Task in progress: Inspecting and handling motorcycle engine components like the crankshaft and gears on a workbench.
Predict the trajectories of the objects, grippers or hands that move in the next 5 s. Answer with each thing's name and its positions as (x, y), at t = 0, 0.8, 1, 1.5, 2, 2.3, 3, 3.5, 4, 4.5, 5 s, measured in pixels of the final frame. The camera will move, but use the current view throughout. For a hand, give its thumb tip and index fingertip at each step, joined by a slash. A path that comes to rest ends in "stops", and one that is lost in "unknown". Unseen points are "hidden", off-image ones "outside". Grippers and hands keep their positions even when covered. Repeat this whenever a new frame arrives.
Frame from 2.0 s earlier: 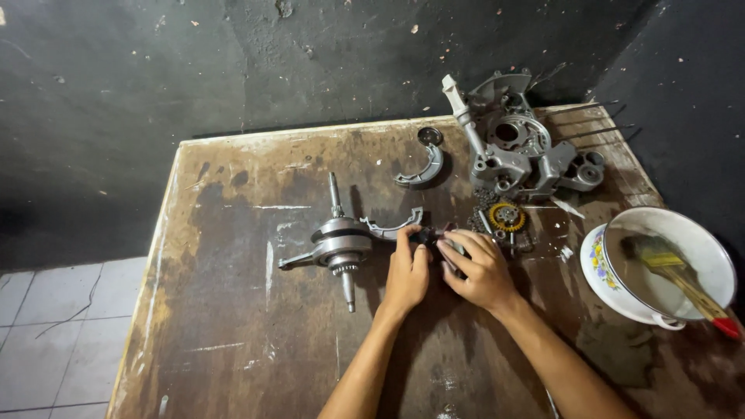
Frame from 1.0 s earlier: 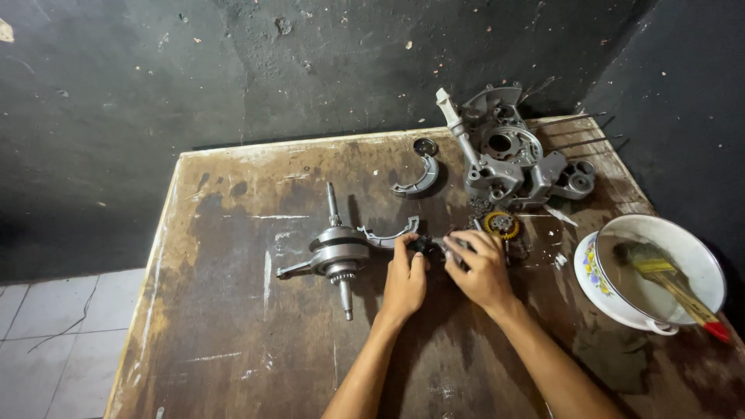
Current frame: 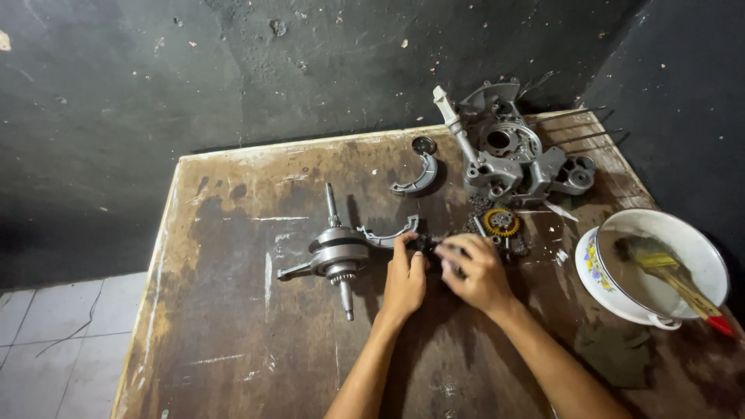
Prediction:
right hand: (446, 263)/(440, 249) (452, 262)/(448, 251) (454, 258)/(450, 246) (459, 247)/(457, 237) (446, 267)/(440, 253) (445, 271)/(440, 257) (452, 259)/(448, 241) (449, 264)/(443, 251) (447, 272)/(440, 258) (447, 272)/(440, 256) (453, 259)/(450, 248)

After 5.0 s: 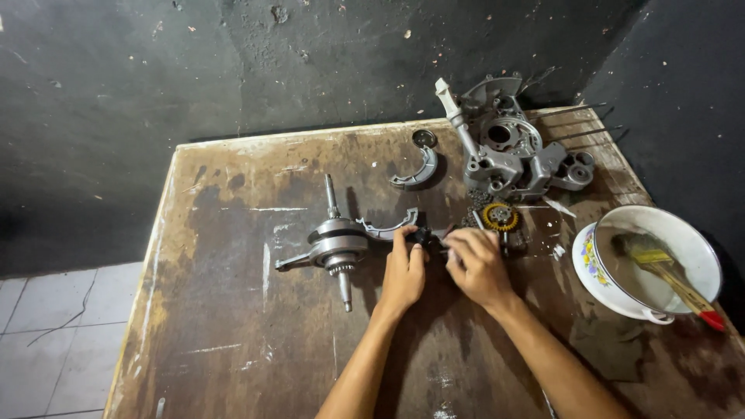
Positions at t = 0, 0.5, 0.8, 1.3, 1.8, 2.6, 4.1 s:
right hand: (451, 252)/(447, 242) (457, 246)/(453, 236) (455, 246)/(452, 232) (446, 250)/(451, 227) (443, 250)/(446, 227) (449, 247)/(451, 228) (446, 249)/(442, 233)

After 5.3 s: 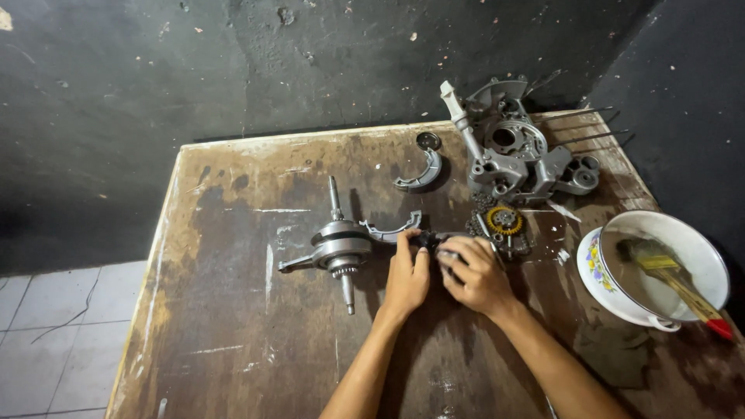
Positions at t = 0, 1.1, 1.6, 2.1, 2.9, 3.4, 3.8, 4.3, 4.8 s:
right hand: (444, 268)/(441, 256) (453, 254)/(450, 244) (456, 262)/(445, 250) (457, 261)/(448, 248) (456, 250)/(456, 243) (450, 264)/(445, 252) (458, 251)/(459, 242) stops

